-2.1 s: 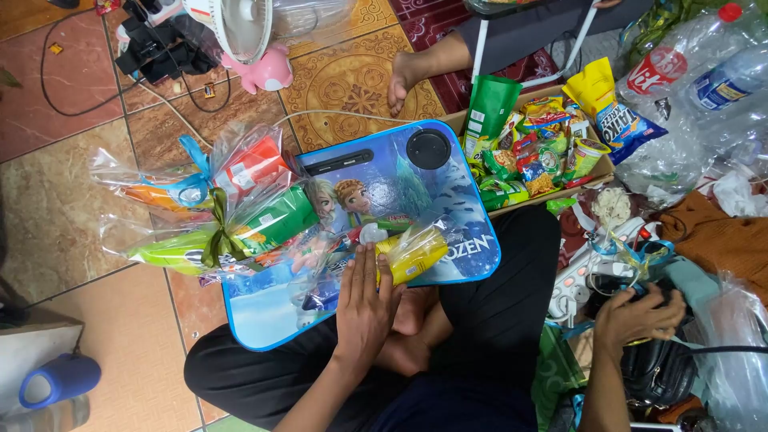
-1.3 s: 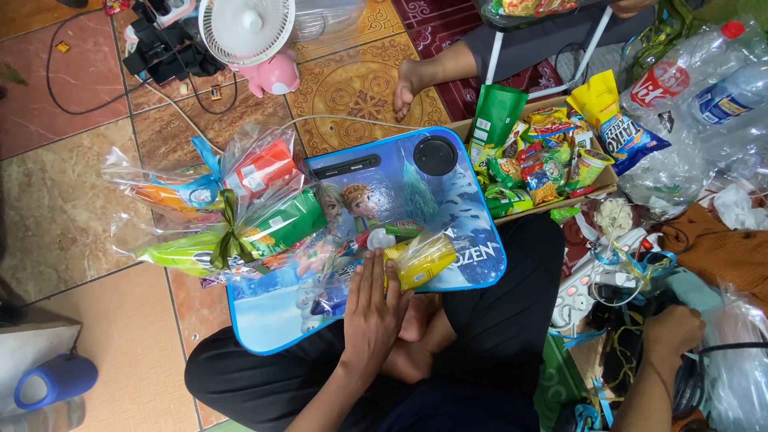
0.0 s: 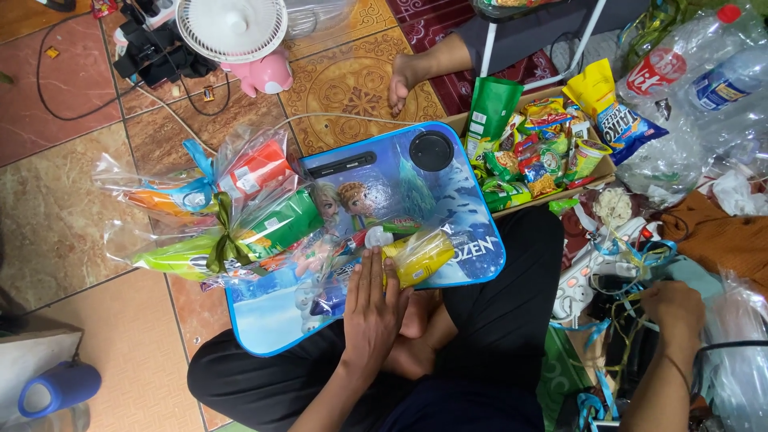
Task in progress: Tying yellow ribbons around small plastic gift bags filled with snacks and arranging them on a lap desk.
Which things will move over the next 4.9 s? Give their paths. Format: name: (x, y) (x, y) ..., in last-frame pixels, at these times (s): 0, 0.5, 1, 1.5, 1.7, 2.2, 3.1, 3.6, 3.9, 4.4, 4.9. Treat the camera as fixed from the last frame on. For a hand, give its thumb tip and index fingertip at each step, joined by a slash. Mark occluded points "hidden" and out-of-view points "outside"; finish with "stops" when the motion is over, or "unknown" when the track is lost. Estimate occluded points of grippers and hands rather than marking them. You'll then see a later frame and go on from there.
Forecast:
clear gift bag with yellow and blue snacks: (386, 268) (387, 270) (384, 271) (380, 277) (370, 272) (361, 250) (403, 236) (396, 242) (386, 244) stops
yellow-gold ribbon: (625, 326) (631, 207) (464, 141) (395, 143) (431, 169) (412, 216) (447, 318) (402, 274) (388, 231) (388, 209) (377, 221)
left hand: (413, 289)/(390, 260) (414, 288)/(387, 258) (412, 292)/(393, 256) (400, 291)/(383, 261) (394, 286)/(372, 255) (377, 263)/(350, 238) (429, 257)/(414, 219) (410, 263)/(408, 237) (392, 255)/(391, 238) (383, 251)/(384, 245) (379, 243)/(383, 253)
right hand: (653, 295)/(655, 299) (627, 189)/(639, 183) (456, 117)/(452, 98) (389, 132)/(386, 123) (440, 184)/(441, 181) (415, 247)/(410, 232) (396, 309)/(401, 314) (391, 303)/(404, 304) (380, 231)/(399, 239) (417, 117)/(424, 135) (387, 168)/(394, 167)

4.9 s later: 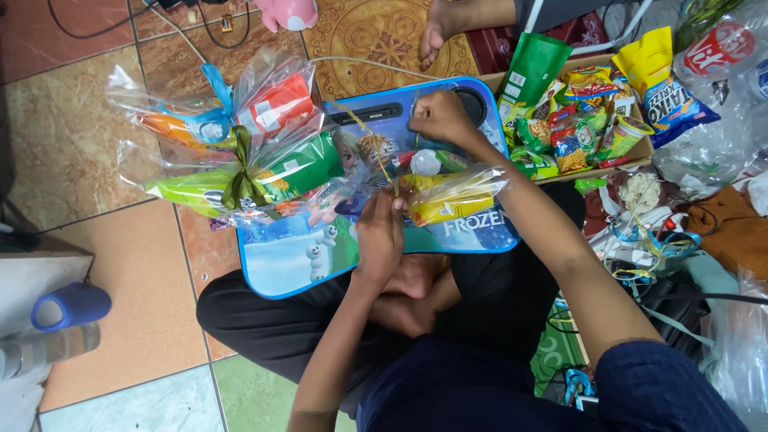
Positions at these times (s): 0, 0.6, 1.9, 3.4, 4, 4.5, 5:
yellow-gold ribbon: (392, 178) (397, 165) (408, 145) (383, 158) (384, 183) (390, 185) (405, 172)
left hand: (396, 198)/(399, 209) (402, 191)/(402, 193) (411, 169)/(410, 172) (409, 172)/(407, 174) (390, 175)/(395, 168) (390, 174)/(397, 169) (380, 188)/(384, 193)
right hand: (409, 122)/(417, 122) (401, 139)/(395, 140) (401, 154)/(399, 154) (394, 176)/(395, 171) (396, 167)/(394, 171) (393, 164)/(401, 169) (409, 149)/(415, 149)

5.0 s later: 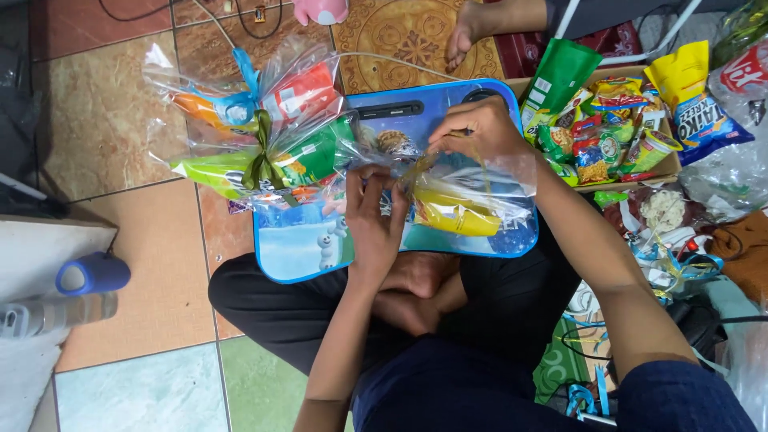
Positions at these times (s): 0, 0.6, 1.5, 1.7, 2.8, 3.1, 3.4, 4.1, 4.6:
clear gift bag with yellow and blue snacks: (418, 196) (420, 205) (420, 205) (420, 205) (420, 192) (421, 195) (436, 202) (436, 207) (425, 207)
yellow-gold ribbon: (418, 168) (417, 182) (424, 190) (423, 194) (418, 199) (421, 202) (436, 209) (436, 213) (424, 212)
left hand: (391, 181)/(395, 186) (402, 225)/(408, 250) (399, 250)/(391, 270) (390, 238)/(388, 225) (379, 236)/(357, 198) (396, 229)/(387, 191) (412, 245)/(410, 197) (405, 250)/(401, 208) (379, 242)/(366, 226)
right hand: (424, 146)/(430, 147) (431, 144)/(436, 144) (440, 130)/(448, 136) (456, 138)/(457, 126) (466, 215)/(478, 171) (467, 225)/(463, 192) (457, 216)/(455, 184) (451, 207)/(451, 180) (464, 199)/(464, 175)

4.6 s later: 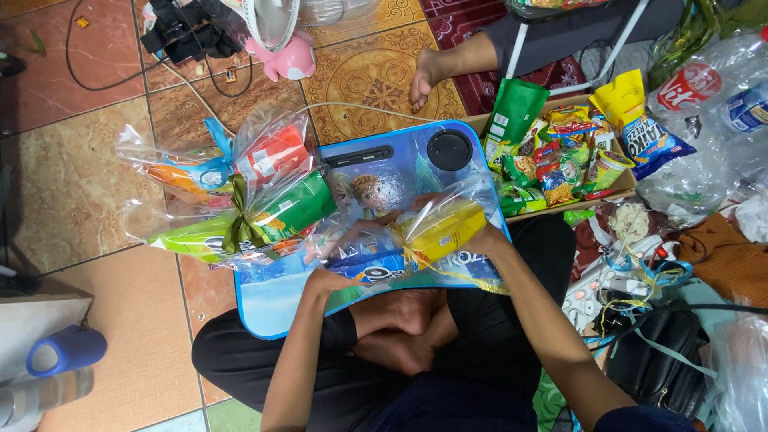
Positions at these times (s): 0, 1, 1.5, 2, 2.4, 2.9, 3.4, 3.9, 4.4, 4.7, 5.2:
clear gift bag with yellow and blue snacks: (406, 246) (398, 245) (402, 252) (401, 255) (403, 251) (405, 254) (402, 253) (396, 260) stops
yellow-gold ribbon: (406, 250) (397, 248) (403, 260) (402, 264) (404, 261) (408, 264) (404, 265) (398, 270) stops
left hand: (365, 283)/(351, 267) (384, 290)/(379, 246) (378, 281)/(377, 243) (364, 276)/(386, 213) (381, 294)/(378, 216) (377, 303)/(366, 233) (347, 274)/(361, 250) (347, 270)/(362, 266) (355, 293)/(362, 265) (365, 273)/(363, 264) (364, 283)/(351, 267)
right hand: (441, 234)/(439, 211) (432, 236)/(429, 219) (434, 239)/(434, 218) (440, 237)/(440, 212) (445, 238)/(446, 211) (436, 257)/(441, 217) (499, 221)/(477, 218) (473, 234)/(493, 195) (471, 239)/(468, 218) (424, 244)/(436, 244) (444, 246)/(451, 243)

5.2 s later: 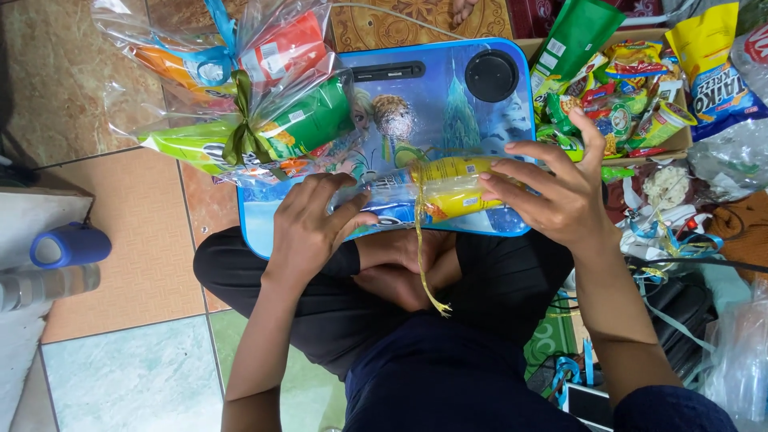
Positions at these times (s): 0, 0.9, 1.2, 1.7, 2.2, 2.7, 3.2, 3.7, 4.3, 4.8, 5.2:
yellow-gold ribbon: (419, 206) (415, 204) (416, 192) (414, 185) (419, 189) (414, 191) (419, 187) (419, 188) (418, 198) (423, 203) (429, 189)
left hand: (379, 214)/(366, 195) (423, 162)/(413, 165) (418, 118)/(425, 124) (424, 117)/(427, 126) (414, 182)/(416, 180) (434, 152)/(432, 112) (431, 161)/(406, 139) (423, 160)/(410, 138) (423, 252)/(422, 248) (420, 229)/(424, 230) (426, 199)/(417, 197)
right hand: (475, 183)/(485, 181) (419, 261)/(412, 254) (419, 263)/(414, 254) (456, 243)/(434, 241) (518, 177)/(519, 170) (467, 98)/(435, 113) (443, 146)/(446, 155) (426, 176)/(428, 183) (425, 179)/(414, 185) (426, 189)/(417, 197) (430, 182)/(431, 193)

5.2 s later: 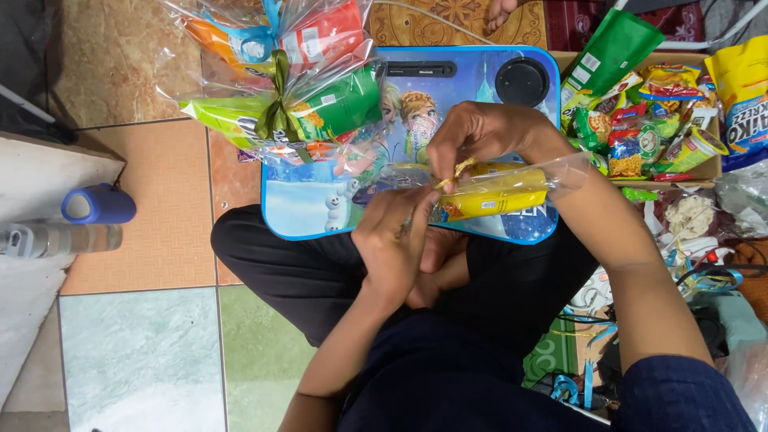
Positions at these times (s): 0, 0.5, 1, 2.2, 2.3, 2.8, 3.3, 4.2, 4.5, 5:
yellow-gold ribbon: (448, 184) (432, 175) (428, 166) (431, 181) (433, 181) (436, 180) (436, 182) (435, 187) stops
left hand: (444, 193)/(435, 190) (437, 181)/(431, 184) (435, 173)/(428, 183) (407, 178)/(419, 162) (417, 176)/(427, 166) (424, 193)/(424, 194) (413, 221)/(422, 228) (418, 206)/(416, 208) (419, 208)/(417, 208) (416, 213)/(413, 216)
right hand: (450, 177)/(449, 188) (449, 178)/(442, 184) (440, 170)/(432, 179) (430, 178)/(435, 181) (429, 175)/(437, 182) (433, 174)/(438, 175) (443, 144)/(451, 139) (471, 135)/(470, 146) (480, 170)/(486, 168) (487, 162)/(487, 159)

